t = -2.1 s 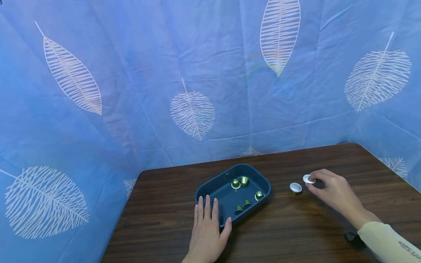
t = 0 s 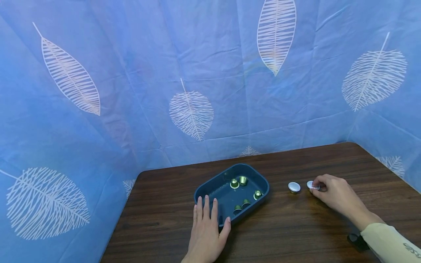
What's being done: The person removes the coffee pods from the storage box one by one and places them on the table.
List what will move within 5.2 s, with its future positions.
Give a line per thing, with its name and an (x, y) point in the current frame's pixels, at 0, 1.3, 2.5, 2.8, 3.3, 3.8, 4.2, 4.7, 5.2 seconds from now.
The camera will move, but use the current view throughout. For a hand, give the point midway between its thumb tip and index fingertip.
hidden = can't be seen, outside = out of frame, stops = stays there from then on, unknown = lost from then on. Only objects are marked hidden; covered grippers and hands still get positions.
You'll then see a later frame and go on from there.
right hand: (317, 189) (304, 181) (260, 189) (255, 192) (249, 195) (250, 189) stops

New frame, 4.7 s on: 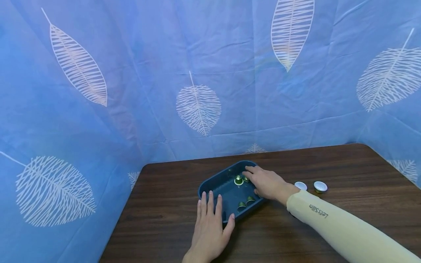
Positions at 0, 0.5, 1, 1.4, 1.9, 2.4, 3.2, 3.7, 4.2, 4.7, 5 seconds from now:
green coffee pod with silver lid: (246, 178) (247, 179) (246, 181) hidden hidden hidden (247, 184) stops
right hand: (253, 183) (254, 184) (254, 187) (253, 186) (254, 187) stops

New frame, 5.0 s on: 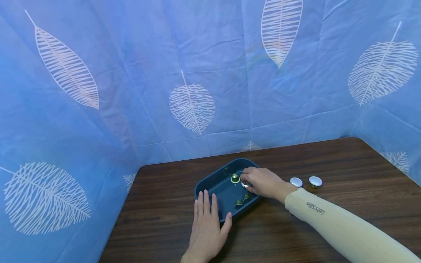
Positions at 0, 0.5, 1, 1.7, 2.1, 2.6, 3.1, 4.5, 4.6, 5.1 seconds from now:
green coffee pod with silver lid: (245, 183) (246, 182) (246, 179) (248, 177) (249, 176) (263, 174) (275, 177) (288, 197) (289, 198) (295, 199)
right hand: (249, 187) (249, 186) (250, 183) (250, 181) (252, 179) (265, 177) (278, 182) (291, 201) (293, 202) (297, 205)

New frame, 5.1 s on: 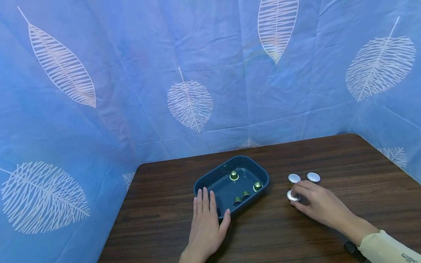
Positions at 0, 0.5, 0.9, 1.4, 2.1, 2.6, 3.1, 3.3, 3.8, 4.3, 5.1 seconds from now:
right hand: (296, 202) (301, 202) (304, 202) (303, 203) (303, 203) (303, 201) (301, 196) (296, 191) (276, 185) (263, 185) (256, 185)

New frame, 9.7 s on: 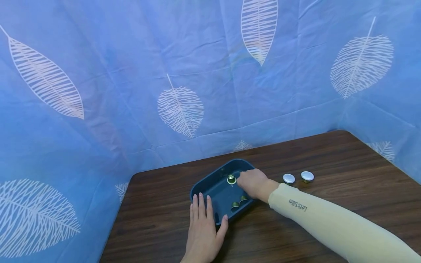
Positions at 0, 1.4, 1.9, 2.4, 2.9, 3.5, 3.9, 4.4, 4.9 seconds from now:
green coffee pod with silver lid: hidden hidden (243, 174) (262, 163) (286, 168) (308, 181) (311, 190) (315, 197) (315, 193)
right hand: (250, 190) (248, 189) (247, 177) (267, 169) (292, 174) (314, 190) (318, 197) (323, 205) (324, 203)

